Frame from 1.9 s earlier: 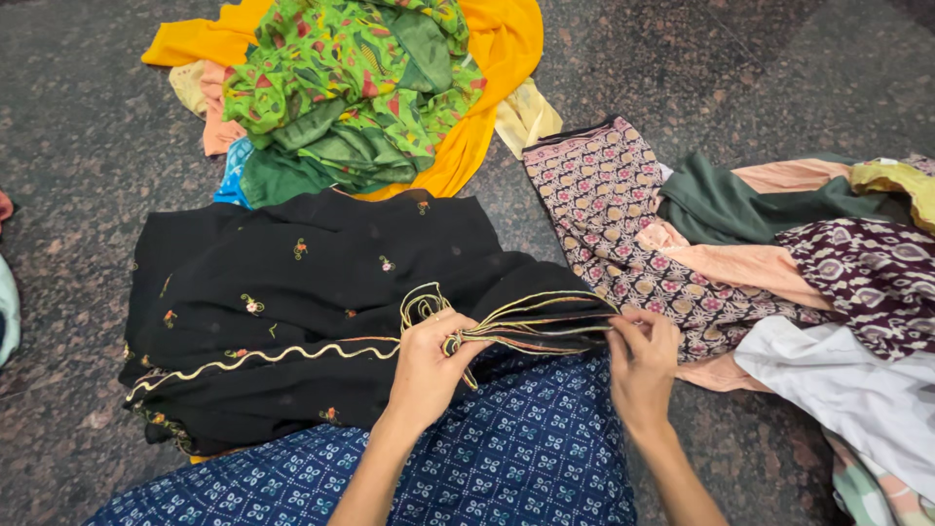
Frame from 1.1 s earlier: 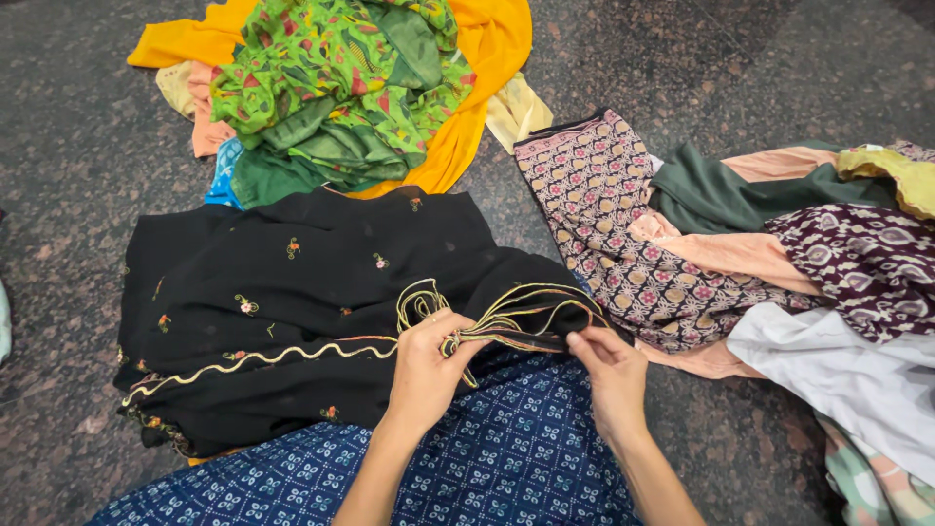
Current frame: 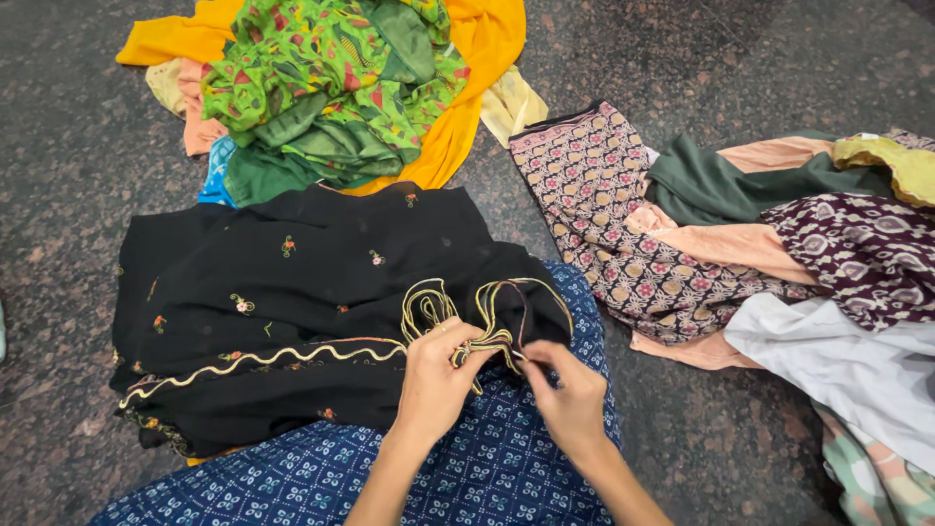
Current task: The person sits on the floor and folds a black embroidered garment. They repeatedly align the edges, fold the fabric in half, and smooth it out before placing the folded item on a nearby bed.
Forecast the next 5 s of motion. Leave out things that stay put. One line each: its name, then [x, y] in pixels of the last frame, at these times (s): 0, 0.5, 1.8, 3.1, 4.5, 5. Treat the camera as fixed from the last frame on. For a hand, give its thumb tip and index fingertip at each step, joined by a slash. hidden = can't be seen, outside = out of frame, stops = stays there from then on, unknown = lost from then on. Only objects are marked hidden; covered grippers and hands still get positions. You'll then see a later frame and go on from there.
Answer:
black embroidered garment: [333, 313] [336, 309] [330, 309] [323, 307] outside hidden
left hand: [495, 348]/[487, 338] [492, 355]/[482, 346] [484, 356]/[474, 349] [450, 372]/[442, 360] unknown
right hand: [529, 360]/[532, 345] [569, 332]/[567, 314] [547, 353]/[541, 338] [614, 279]/[615, 266] unknown

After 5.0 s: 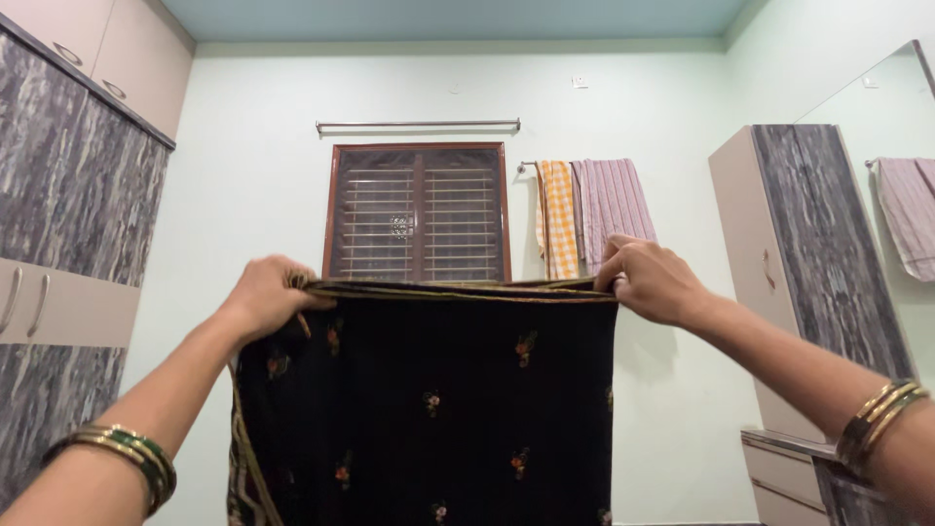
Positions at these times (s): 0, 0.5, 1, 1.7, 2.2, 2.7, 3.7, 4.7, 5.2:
black embroidered garment: [427, 406] [461, 383] outside outside outside outside outside outside outside
left hand: [328, 305]/[320, 299] [338, 264]/[333, 264] [341, 431]/[354, 419] outside outside outside outside outside outside
right hand: [625, 282]/[600, 291] [651, 197]/[661, 217] [655, 408]/[648, 387] outside outside outside outside outside outside

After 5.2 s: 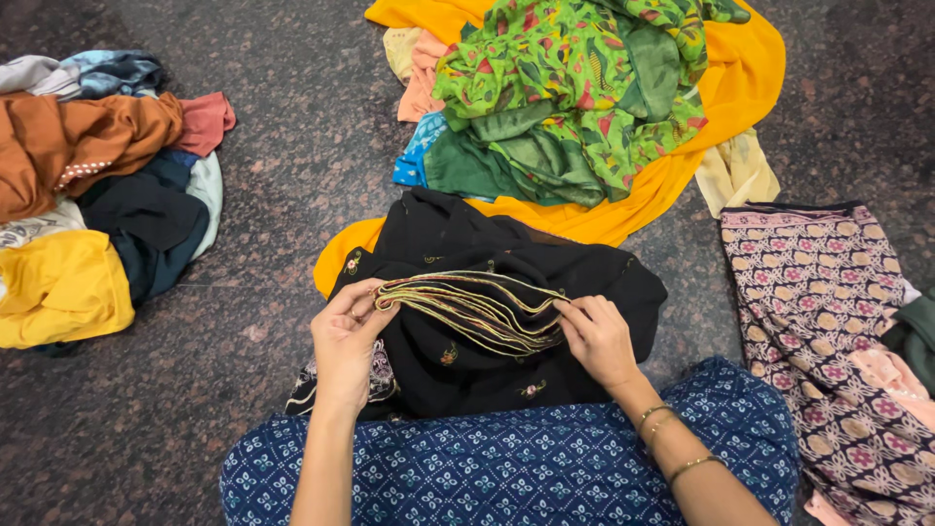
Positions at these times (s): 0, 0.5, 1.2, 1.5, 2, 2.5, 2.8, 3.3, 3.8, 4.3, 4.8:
left hand: [394, 306]/[388, 284] [400, 303]/[393, 284] [384, 305]/[375, 282] [384, 306]/[374, 283] [388, 314]/[382, 292] [370, 308]/[360, 287] [376, 308]/[365, 288] [380, 309]/[367, 291] [392, 313]/[379, 295] [386, 317]/[374, 299] [373, 334]/[362, 316]
right hand: [563, 320]/[561, 306] [563, 330]/[558, 319] [563, 323]/[560, 314] [548, 337]/[538, 329] [548, 322]/[545, 315] [560, 312]/[563, 305] [557, 325]/[552, 312] [555, 327]/[551, 314] [546, 330]/[537, 314] [543, 335]/[535, 321] [554, 331]/[552, 320]

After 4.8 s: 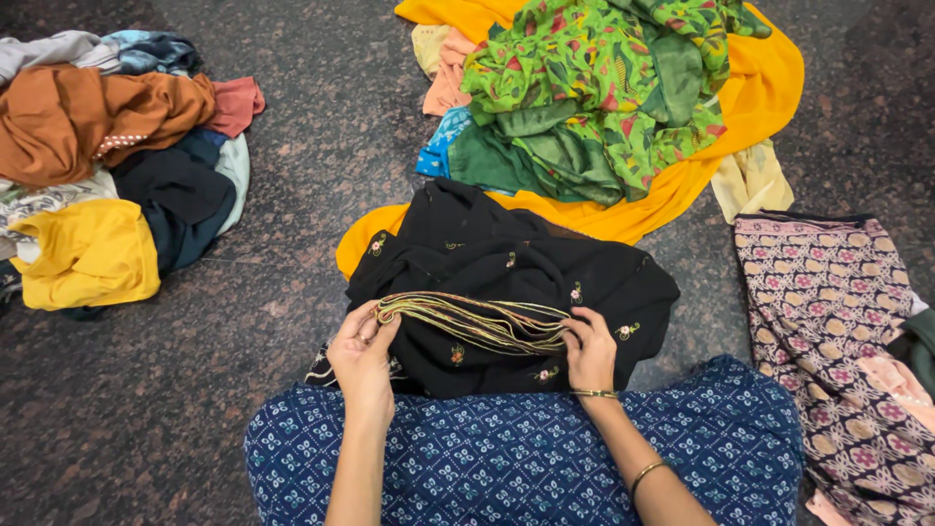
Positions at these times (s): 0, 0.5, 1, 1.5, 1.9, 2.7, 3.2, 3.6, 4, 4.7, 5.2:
black embroidered garment: [500, 300] [503, 299] [481, 174] hidden hidden hidden hidden hidden outside [567, 98] [573, 334]
left hand: [394, 319]/[384, 301] [372, 325]/[360, 306] outside unknown
right hand: [567, 332]/[565, 321] [595, 293]/[598, 282] outside unknown

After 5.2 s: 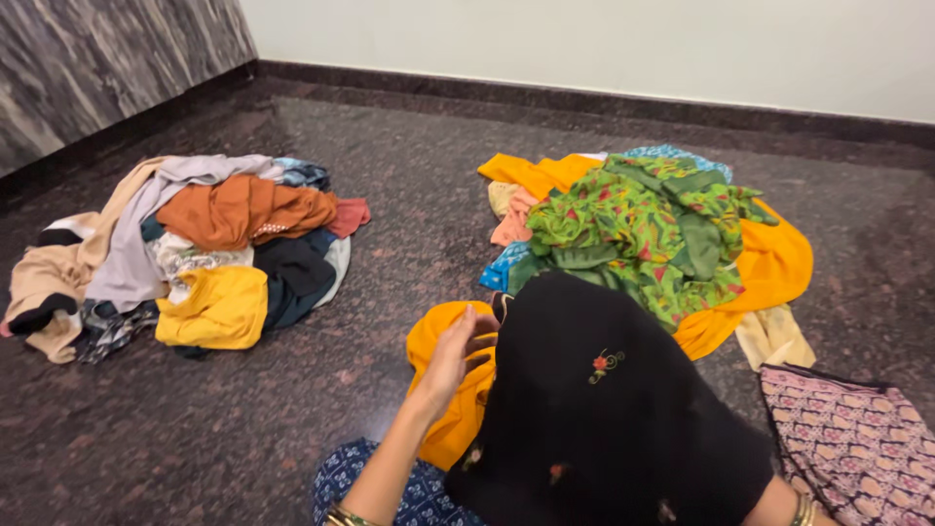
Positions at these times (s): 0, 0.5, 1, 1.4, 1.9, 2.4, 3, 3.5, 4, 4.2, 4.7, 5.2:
black embroidered garment: [606, 416] [614, 418] [618, 418] [611, 423] [583, 281] [598, 141] [627, 166] [625, 166] [568, 223] [539, 217] [517, 206] [522, 259]
left hand: [468, 312]/[496, 324] [534, 364]/[506, 316] [541, 368]/[525, 350] [491, 329]/[469, 302] [456, 76]/[454, 56] outside [498, 28]/outside outside [458, 14]/outside outside [423, 15]/outside [420, 63]/[393, 32]
right hand: [661, 313]/[656, 309] [660, 348]/[639, 345] [676, 365]/[640, 362] [712, 352]/[658, 348] [773, 64]/[750, 68] outside outside outside outside outside outside [690, 60]/[701, 26]

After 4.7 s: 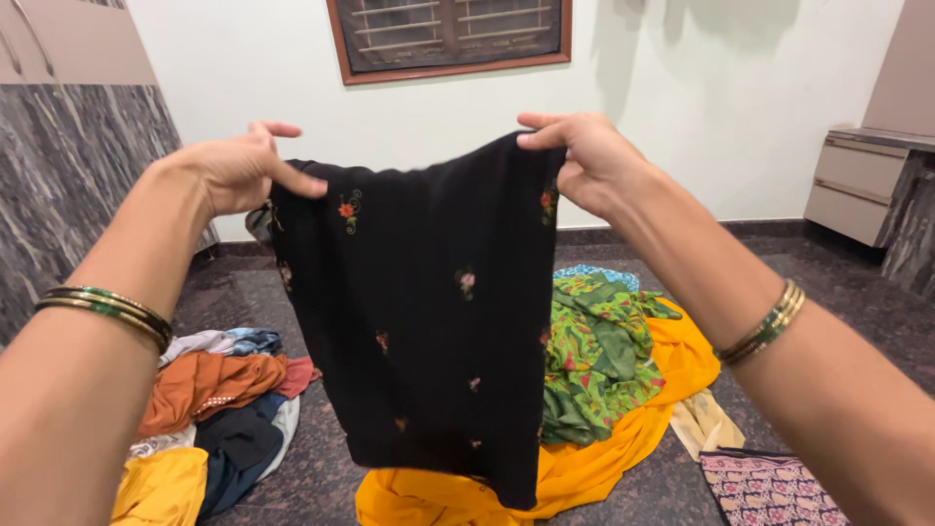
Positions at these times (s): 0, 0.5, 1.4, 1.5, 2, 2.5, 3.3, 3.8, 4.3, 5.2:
black embroidered garment: [431, 321] [445, 370] [412, 363] [419, 370] [351, 408] [268, 427] outside outside outside outside
left hand: [321, 180]/[305, 132] [325, 215]/[303, 191] [250, 227]/[271, 199] [250, 251]/[271, 223] [172, 267]/[176, 249] [15, 427]/[42, 399] outside outside outside outside
right hand: [528, 140]/[517, 114] [542, 186]/[543, 162] [513, 190]/[495, 146] [502, 194]/[483, 159] [428, 196]/[445, 181] [337, 373]/[333, 332] outside outside outside outside

